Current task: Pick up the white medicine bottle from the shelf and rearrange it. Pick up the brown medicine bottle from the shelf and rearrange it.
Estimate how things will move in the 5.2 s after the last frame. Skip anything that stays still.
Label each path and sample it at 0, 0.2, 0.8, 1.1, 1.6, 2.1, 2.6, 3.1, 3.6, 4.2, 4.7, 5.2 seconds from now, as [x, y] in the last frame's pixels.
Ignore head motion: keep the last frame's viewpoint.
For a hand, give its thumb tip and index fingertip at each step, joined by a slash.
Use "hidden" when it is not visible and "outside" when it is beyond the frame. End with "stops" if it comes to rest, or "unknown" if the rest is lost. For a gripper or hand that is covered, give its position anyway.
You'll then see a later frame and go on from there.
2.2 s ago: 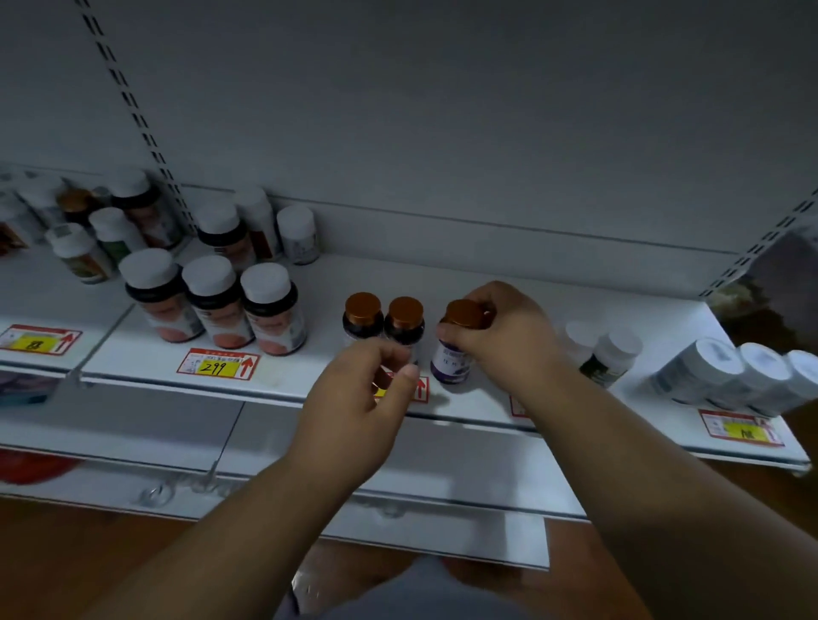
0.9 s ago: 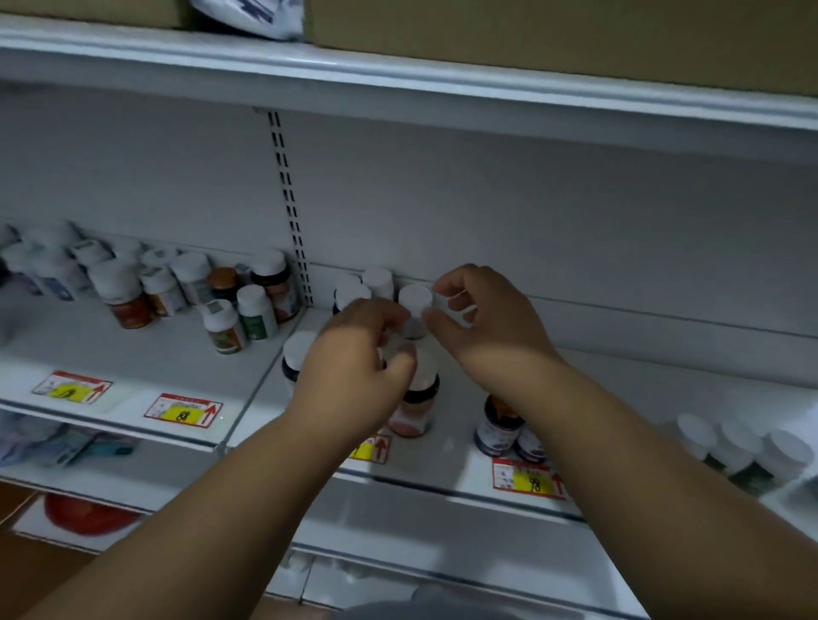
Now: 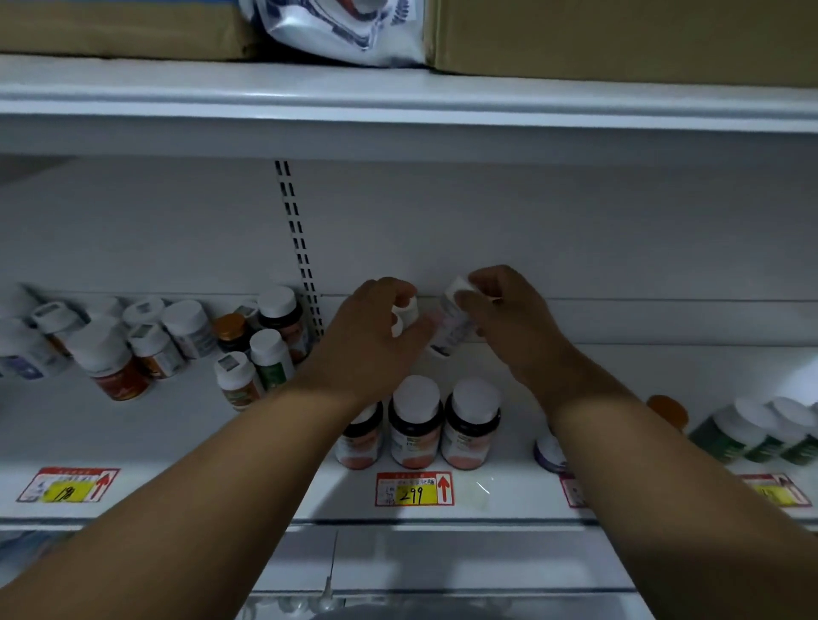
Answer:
white bottle with white and gray label: [454, 317] [509, 344] [779, 459] outside outside outside outside outside outside outside hidden hidden
left hand: [430, 311]/[419, 291] [444, 294]/[460, 301] [692, 413]/[680, 417] outside outside outside outside outside outside [712, 429]/[695, 396] [457, 427]/[447, 402] [329, 361]/[335, 343]
right hand: [455, 290]/[467, 283] [506, 279]/[491, 310] [806, 369]/[708, 386] outside outside outside outside outside outside [745, 401]/[737, 376] [460, 357]/[454, 334] [381, 329]/[377, 322]

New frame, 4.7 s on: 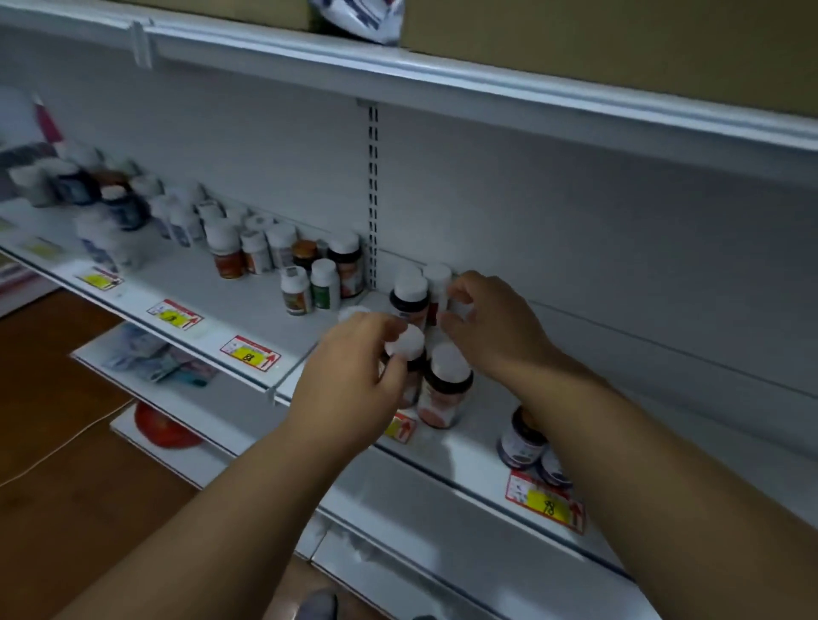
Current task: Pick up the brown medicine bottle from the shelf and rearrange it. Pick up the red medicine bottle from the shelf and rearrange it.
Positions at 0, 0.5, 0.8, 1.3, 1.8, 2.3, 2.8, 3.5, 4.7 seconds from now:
brown bottle with white cap and pink label: [410, 300] [401, 297] [388, 273] [312, 249] [364, 264] [370, 303] [379, 308] stops
white bottle with red label: [437, 291] [437, 291] [437, 291] [437, 291] [437, 291] [437, 291] [437, 291] [431, 288] [380, 291]
left hand: [399, 349]/[401, 329] [346, 283]/[356, 272] [336, 263]/[348, 252] [271, 213]/[301, 226] [321, 235]/[334, 246] [338, 260]/[346, 278] [341, 259]/[349, 277] [372, 246]/[367, 264] [295, 248]/[314, 271]
right hand: [438, 310]/[444, 293] [405, 283]/[406, 278] [393, 242]/[409, 237] [309, 185]/[335, 223] [353, 235]/[380, 231] [364, 292]/[384, 275] [358, 301]/[387, 295] [422, 280]/[440, 267] [381, 233]/[378, 249]

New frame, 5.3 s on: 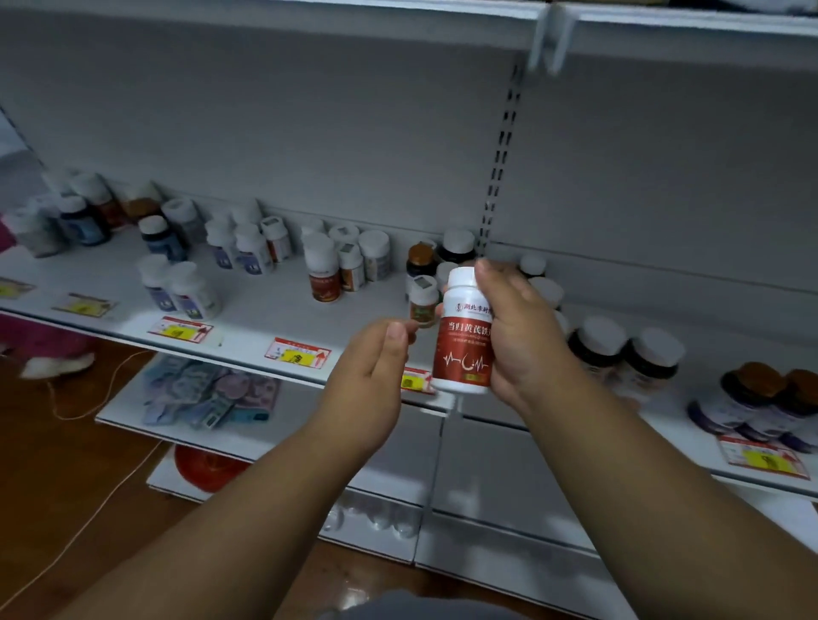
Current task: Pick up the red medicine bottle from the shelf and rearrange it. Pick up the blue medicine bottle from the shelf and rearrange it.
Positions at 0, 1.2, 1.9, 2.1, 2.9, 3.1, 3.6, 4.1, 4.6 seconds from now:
white bottle with red label: [464, 330] [265, 292] stops
dark bottle with blue label: [532, 267] [532, 267] [532, 267] [532, 267] [517, 287] [517, 288] [502, 246] [342, 295] [92, 339]
left hand: [394, 324]/[417, 323] [220, 293]/[233, 301] [206, 292]/[241, 305] [230, 280]/[261, 291] [466, 238]/[474, 254] [476, 233]/[480, 256] [457, 235]/[472, 242] [279, 248]/[317, 269] outside/[68, 330]
right hand: [471, 265]/[462, 274] [254, 279]/[257, 256] [253, 279]/[267, 255] [292, 278]/[301, 257] [522, 266]/[520, 272] [525, 273]/[524, 274] [513, 229]/[503, 220] [325, 251]/[332, 255] [88, 283]/[82, 294]

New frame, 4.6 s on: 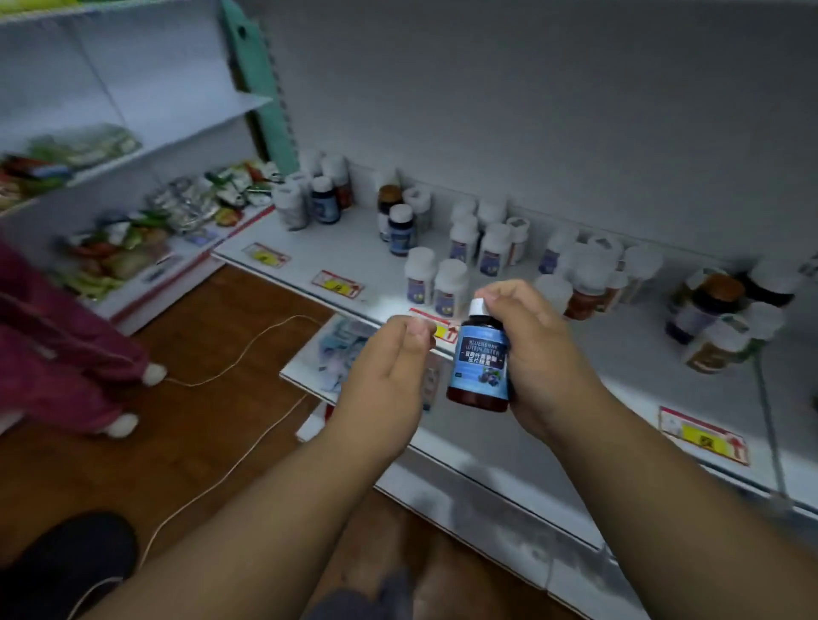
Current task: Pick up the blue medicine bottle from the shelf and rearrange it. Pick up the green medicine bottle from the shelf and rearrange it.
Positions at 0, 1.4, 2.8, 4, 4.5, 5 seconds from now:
dark bottle with blue label: [482, 357] [309, 228] [273, 247] hidden hidden hidden
small white bottle with orange and green label: [714, 341] [714, 341] [714, 341] [719, 344] [713, 357] [740, 370]
left hand: [418, 321]/[440, 337] [280, 215]/[295, 233] [545, 463]/[564, 462] [719, 341]/[717, 355] [671, 339]/[677, 340] [698, 344]/[694, 351]
right hand: [480, 295]/[477, 307] [315, 235]/[323, 220] [604, 494]/[644, 476] [729, 358]/[734, 318] [718, 347]/[729, 328] [766, 335]/[744, 343]

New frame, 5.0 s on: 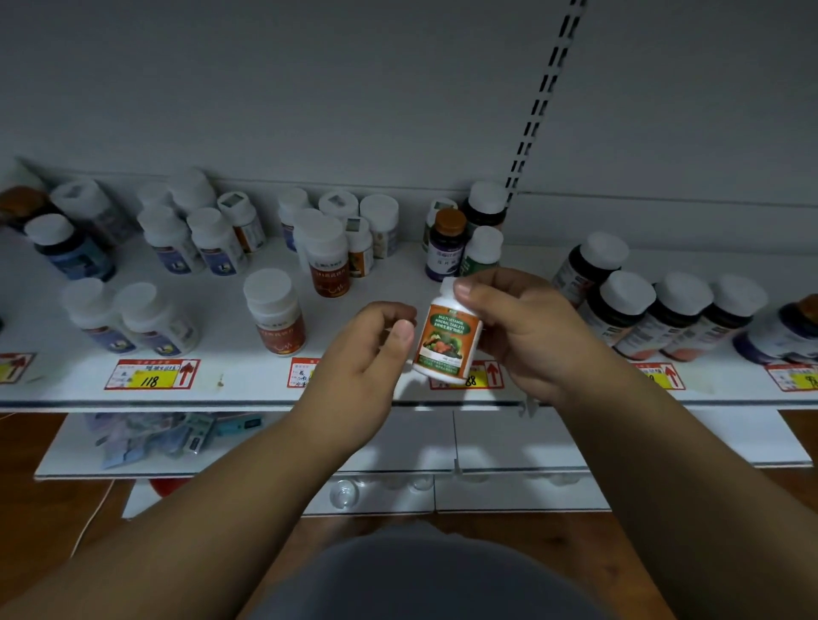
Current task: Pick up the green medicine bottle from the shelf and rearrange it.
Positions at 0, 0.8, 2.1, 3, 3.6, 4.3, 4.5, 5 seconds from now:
small white bottle with orange and green label: [449, 334] [435, 326] stops
white bottle with green label: [482, 252] [482, 252] [481, 267] outside outside outside outside outside
left hand: [405, 321]/[418, 318] [403, 324]/[407, 323] [446, 239]/[442, 231] outside outside outside outside outside
right hand: [457, 292]/[452, 297] [433, 326]/[430, 289] [485, 243]/[497, 235] outside outside outside outside outside

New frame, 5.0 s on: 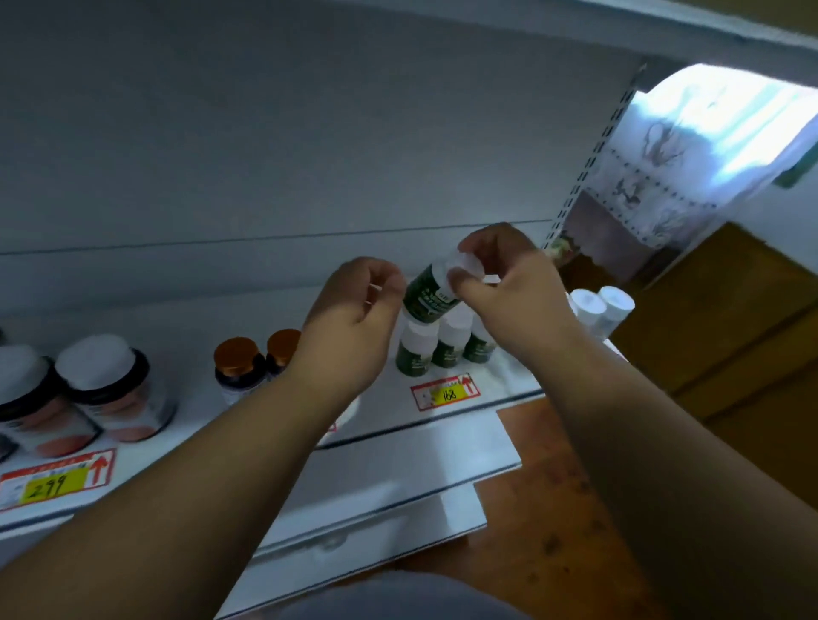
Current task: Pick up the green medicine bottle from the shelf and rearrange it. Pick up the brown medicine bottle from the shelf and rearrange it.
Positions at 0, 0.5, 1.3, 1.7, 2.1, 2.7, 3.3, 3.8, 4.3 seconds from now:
white bottle with green label: [438, 288] [419, 271] [403, 312] stops
left hand: [394, 275]/[399, 276] [390, 267]/[379, 260] [361, 281]/[362, 252] [86, 357]/[88, 310] outside outside outside outside outside
right hand: [451, 268]/[462, 249] [416, 254]/[416, 234] [383, 283]/[374, 266] [140, 306]/[134, 276] outside outside outside outside outside

